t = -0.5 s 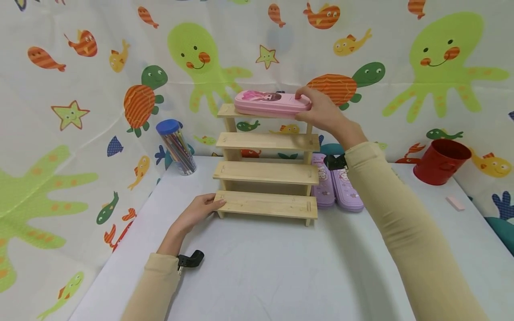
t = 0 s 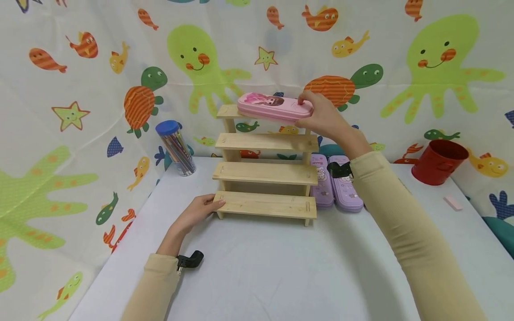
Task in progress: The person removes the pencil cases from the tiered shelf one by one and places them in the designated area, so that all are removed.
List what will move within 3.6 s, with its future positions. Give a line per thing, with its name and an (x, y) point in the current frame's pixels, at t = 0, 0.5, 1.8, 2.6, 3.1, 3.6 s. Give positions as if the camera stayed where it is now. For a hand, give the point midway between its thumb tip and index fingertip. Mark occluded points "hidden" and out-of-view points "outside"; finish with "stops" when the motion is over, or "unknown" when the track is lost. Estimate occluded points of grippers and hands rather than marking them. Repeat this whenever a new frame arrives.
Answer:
pink pencil case with a cartoon girl: (275, 106) (290, 115) (347, 138) (392, 159) (403, 171) (407, 178)
right hand: (292, 112) (309, 124) (364, 160) (407, 178) (418, 189) (415, 194)

